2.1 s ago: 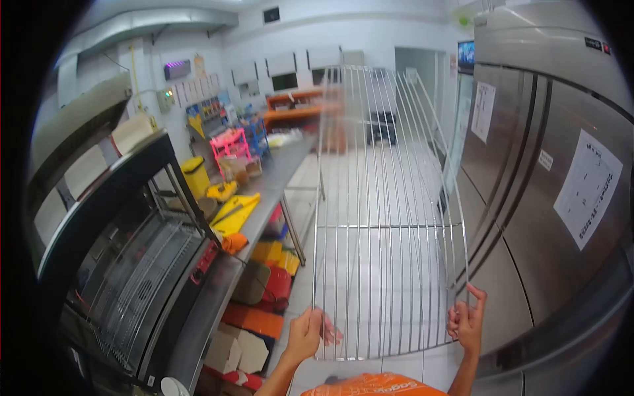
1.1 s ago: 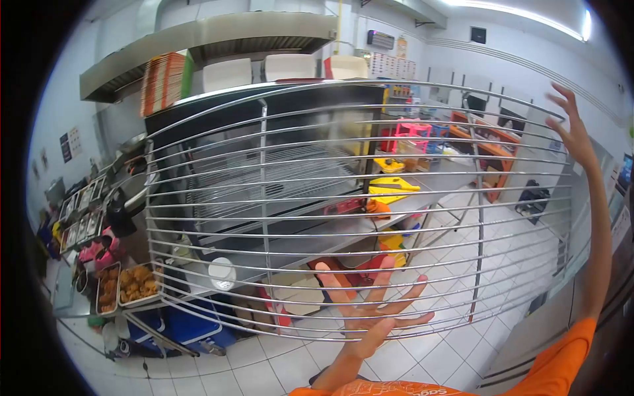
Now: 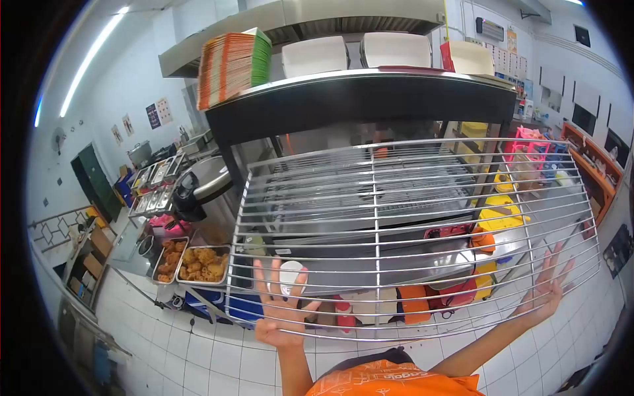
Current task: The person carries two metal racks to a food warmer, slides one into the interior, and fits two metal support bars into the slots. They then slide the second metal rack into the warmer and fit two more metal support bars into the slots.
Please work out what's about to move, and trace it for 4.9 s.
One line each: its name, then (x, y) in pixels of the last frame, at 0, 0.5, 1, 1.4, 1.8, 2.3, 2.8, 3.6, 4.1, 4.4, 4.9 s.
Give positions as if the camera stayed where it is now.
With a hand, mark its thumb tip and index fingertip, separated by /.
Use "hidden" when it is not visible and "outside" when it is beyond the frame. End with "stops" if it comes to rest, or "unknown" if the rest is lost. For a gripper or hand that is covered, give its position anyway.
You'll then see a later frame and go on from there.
large metal wire rack: (421, 236) (416, 182) (398, 182) (395, 186) (381, 172) (374, 160) (366, 166) (367, 170) (359, 172) (357, 168) (352, 165)
metal support bar: hidden hidden hidden hidden hidden hidden hidden hidden (275, 199) (279, 193) (281, 165)
left hand: (272, 327)/(258, 264) (295, 265)/(286, 233) (284, 243)/(274, 219) (289, 248)/(280, 228) (295, 233)/(289, 211) (307, 192)/(300, 173) (273, 185)/(275, 191) (261, 164)/(258, 155) (280, 213)/(273, 216) (278, 210)/(270, 200) (281, 178)/(280, 164)
right hand: (564, 281)/(576, 267) (505, 220)/(524, 202) (476, 222)/(489, 204) (465, 218)/(481, 199) (443, 194)/(452, 177) (408, 186)/(413, 173) (402, 179)/(405, 167) (402, 177)/(406, 165) (404, 171)/(409, 159) (404, 165)/(409, 153) (403, 162)/(408, 149)

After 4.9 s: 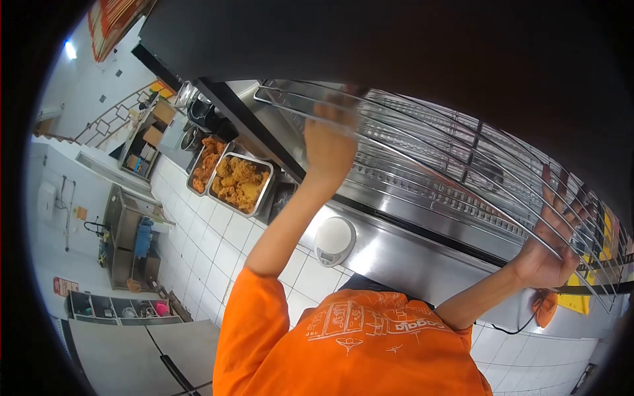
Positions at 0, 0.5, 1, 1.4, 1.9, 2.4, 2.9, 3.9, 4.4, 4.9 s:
large metal wire rack: (490, 158) (491, 158) (485, 148) (484, 152) (488, 153) (486, 153) (484, 171) (531, 191) (523, 179) (461, 173)
metal support bar: (352, 98) (333, 86) (316, 76) hidden hidden hidden hidden hidden hidden hidden
left hand: (346, 123)/(349, 96) (339, 78)/(339, 66) (326, 83)/(326, 75) (321, 78)/(321, 70) (320, 77)/(321, 67) (320, 78)/(320, 68) (321, 88)/(319, 76) (367, 160)/(367, 113) (386, 148)/(383, 111) (385, 148)/(376, 119)
right hand: (567, 256)/(585, 213) (569, 255)/(587, 211) (567, 256)/(586, 211) (568, 255)/(585, 210) (569, 253)/(585, 207) (567, 252)/(587, 209) (564, 255)/(586, 217) (574, 262)/(600, 216) (570, 227)/(583, 185) (554, 216)/(556, 207)

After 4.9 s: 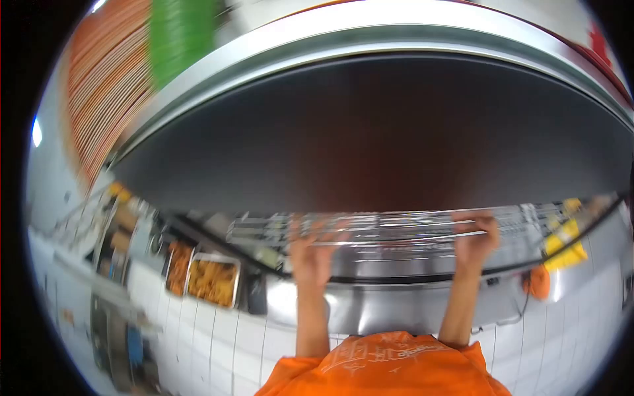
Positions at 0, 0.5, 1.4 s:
large metal wire rack: (391, 223) (411, 208) (398, 204)
left hand: (308, 234)/(299, 211) (306, 223)/(302, 201) (268, 299)/(247, 298)
right hand: (483, 221)/(481, 213) (479, 217)/(484, 196) (481, 296)/(481, 278)

